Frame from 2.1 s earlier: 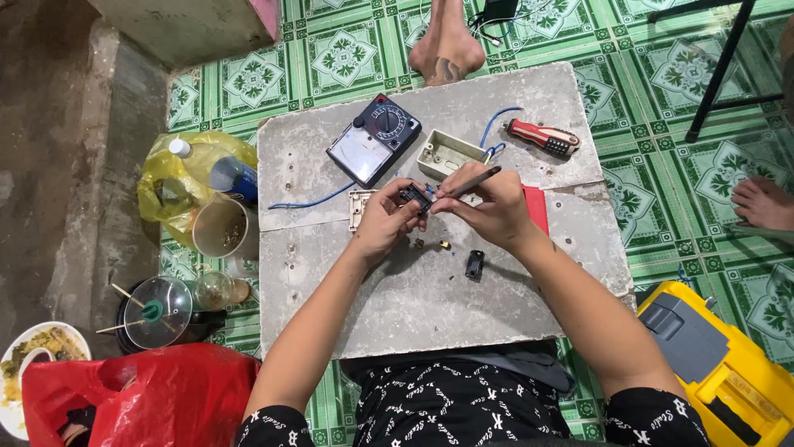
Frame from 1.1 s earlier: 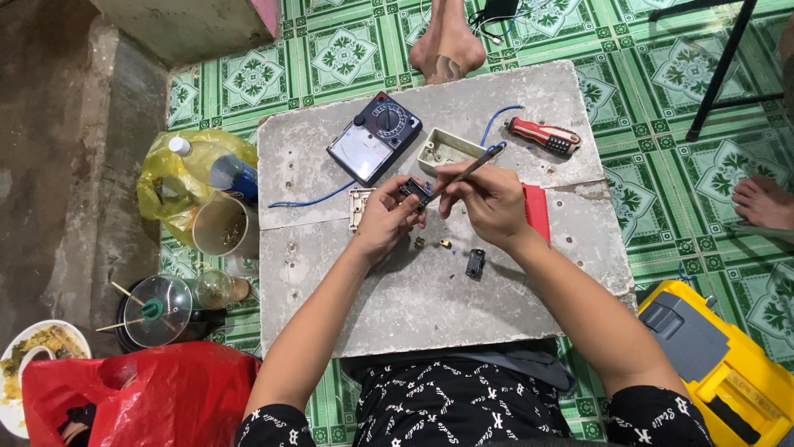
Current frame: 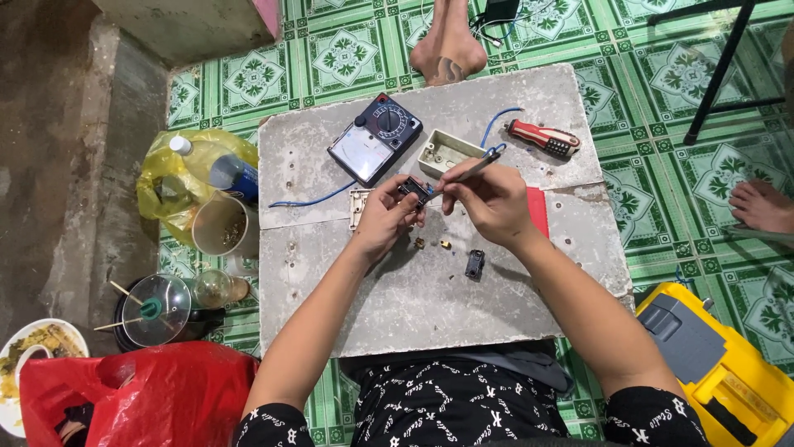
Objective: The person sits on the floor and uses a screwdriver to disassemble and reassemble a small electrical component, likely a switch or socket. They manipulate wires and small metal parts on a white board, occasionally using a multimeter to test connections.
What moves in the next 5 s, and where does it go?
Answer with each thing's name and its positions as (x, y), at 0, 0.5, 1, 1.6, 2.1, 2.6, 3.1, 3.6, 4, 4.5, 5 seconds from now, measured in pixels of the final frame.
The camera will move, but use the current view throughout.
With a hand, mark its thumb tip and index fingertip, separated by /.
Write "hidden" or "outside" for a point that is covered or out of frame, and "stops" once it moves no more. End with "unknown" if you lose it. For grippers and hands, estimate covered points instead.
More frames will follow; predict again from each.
black switch module: (418, 190) (421, 194) (427, 201) (423, 202) (402, 181) (408, 187) (413, 199) (428, 202) stops
thin metal screwdriver: (473, 170) (490, 169) (481, 185) (476, 180) (476, 193) (462, 202) (463, 204) (458, 190) (447, 204) (430, 204) (444, 195)
left hand: (415, 193)/(420, 182) (420, 195)/(424, 182) (431, 210)/(428, 185) (430, 209)/(421, 194) (403, 182)/(397, 172) (411, 188)/(408, 177) (413, 186)/(421, 182) (420, 197)/(435, 186) stops
right hand: (446, 182)/(445, 179) (476, 172)/(466, 170) (462, 189)/(450, 185) (482, 158)/(468, 159) (485, 202)/(483, 196) (483, 209)/(487, 204) (481, 209)/(485, 201) (461, 190)/(453, 182) (441, 202)/(435, 197) (440, 201)/(435, 197) (434, 198)/(427, 189)

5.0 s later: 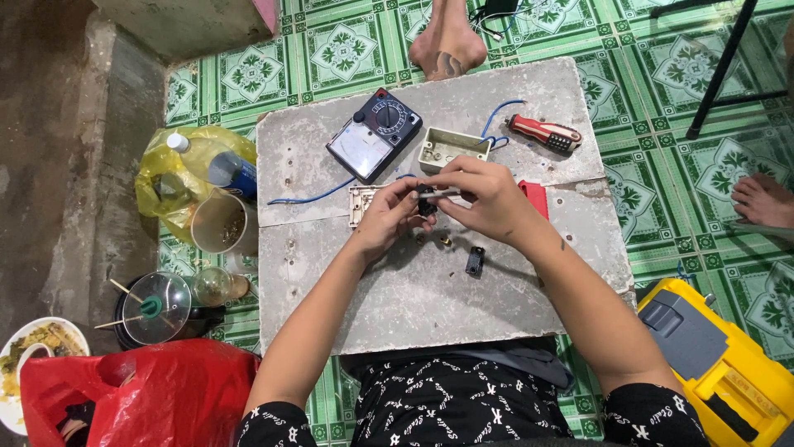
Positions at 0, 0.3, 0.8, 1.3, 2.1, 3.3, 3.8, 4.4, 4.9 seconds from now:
thin metal screwdriver: (444, 192) (474, 163) (476, 174) (474, 178) (470, 183) (473, 183) (471, 175) (452, 165) (441, 191)
right hand: (434, 195)/(427, 186) (469, 171)/(458, 164) (465, 175)/(470, 174) (458, 183)/(465, 177) (448, 186)/(470, 176) (457, 187)/(458, 180) (457, 176)/(460, 168) (451, 174)/(456, 167) (454, 201)/(457, 194)

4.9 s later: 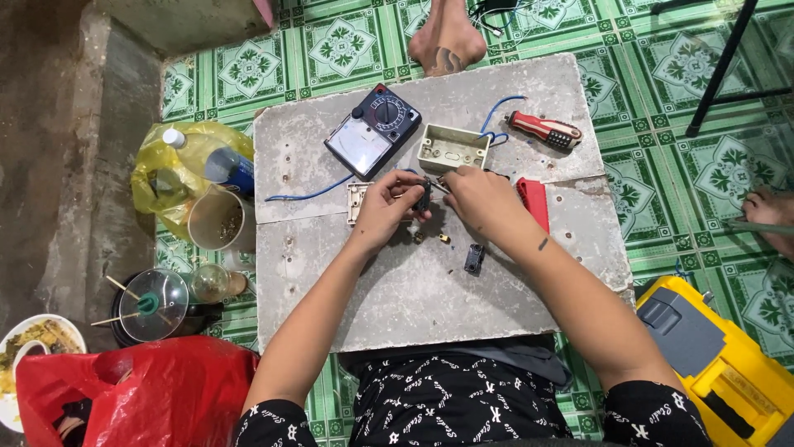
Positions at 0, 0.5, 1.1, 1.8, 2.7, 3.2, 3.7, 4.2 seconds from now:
black switch module: (422, 196) (417, 195) (407, 201) (395, 209) (395, 208) (375, 207) (366, 209) (365, 208)
white switch faceplate: (357, 202) (357, 202) (380, 208) (382, 214) (383, 214) (380, 208) stops
left hand: (420, 188)/(423, 179) (418, 188)/(413, 179) (375, 233)/(374, 182) (394, 236)/(394, 185) (396, 233)/(393, 192) (378, 236)/(372, 193) (368, 236)/(364, 196) (369, 230)/(356, 193)
right hand: (454, 197)/(456, 190) (420, 205)/(411, 173) (417, 213)/(411, 182) (408, 223)/(400, 190) (403, 222)/(405, 203) (435, 184)/(436, 182) (452, 212)/(450, 209) (453, 224)/(453, 225)

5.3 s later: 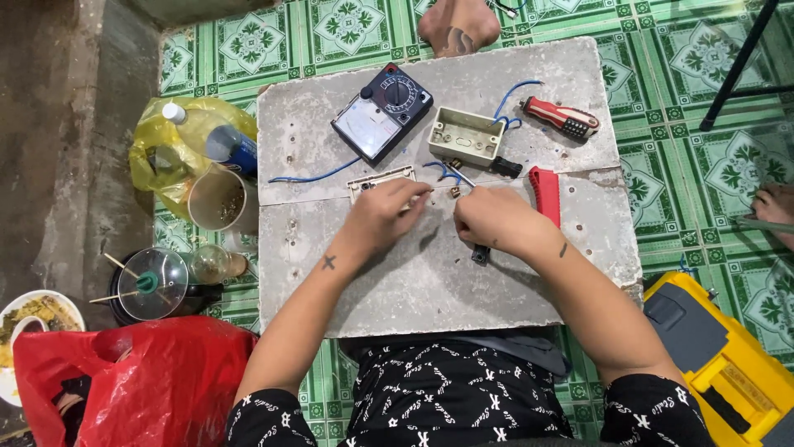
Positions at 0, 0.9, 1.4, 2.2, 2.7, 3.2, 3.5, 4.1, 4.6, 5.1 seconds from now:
black switch module: hidden (369, 197) (372, 200) (387, 210) hidden hidden hidden hidden hidden hidden
white switch faceplate: (380, 181) (388, 195) (393, 198) (410, 209) (401, 220) stops
left hand: (423, 197)/(430, 190) (383, 216)/(384, 168) (386, 220)/(390, 175) (410, 222)/(417, 181) (410, 197)/(415, 194) (407, 192)/(407, 198) (406, 190)/(406, 190) (407, 194)/(415, 192) (406, 201)/(415, 199) (408, 204)/(417, 198)
right hand: (468, 235)/(472, 236) (462, 235)/(470, 236) (462, 232)/(470, 236) (434, 204)/(433, 206) (419, 199)/(417, 204) (420, 197)/(413, 196) (419, 192)/(413, 189) (423, 190)/(416, 193) (419, 196)/(417, 195) (421, 199)/(419, 195)

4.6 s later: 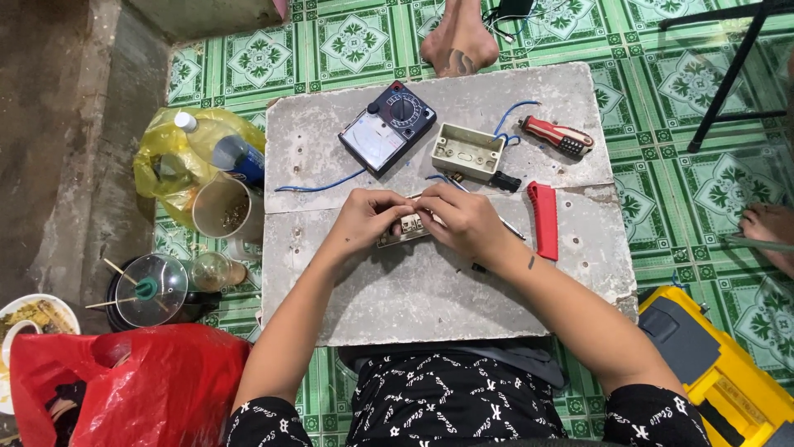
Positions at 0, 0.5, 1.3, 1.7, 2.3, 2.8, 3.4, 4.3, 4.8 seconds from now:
white switch faceplate: (407, 227) (407, 227) (407, 227) (407, 227) (407, 227) (407, 227) (392, 218) stops
left hand: (409, 211)/(417, 210) (411, 215)/(419, 209) (407, 213)/(414, 207) (409, 212)/(414, 210) (411, 217)/(417, 213) (387, 202)/(389, 198) (387, 245)/(386, 206) stops
right hand: (421, 206)/(420, 206) (423, 210)/(422, 206) (421, 209)/(420, 209) (420, 210)/(418, 207) (422, 211)/(419, 210) (422, 215)/(422, 213) (411, 231)/(416, 226) (401, 235)/(410, 230) (401, 235)/(410, 231)

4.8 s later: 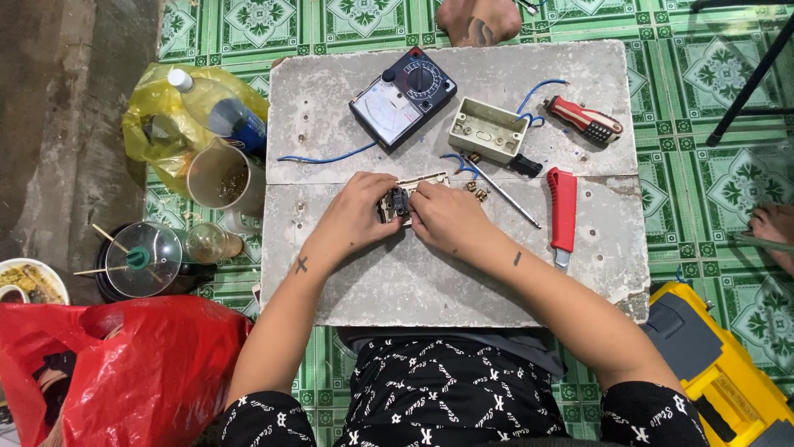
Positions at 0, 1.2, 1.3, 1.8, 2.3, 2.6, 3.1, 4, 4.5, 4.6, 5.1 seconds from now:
right hand: (414, 214)/(424, 210) (423, 216)/(422, 210) (424, 217)/(420, 211) (424, 219)/(422, 212) (415, 216)/(419, 211) (416, 219)/(422, 218) (419, 219)/(421, 217) (440, 199)/(434, 195) (449, 189)/(441, 183) (449, 189)/(442, 183) (457, 179)/(453, 172)

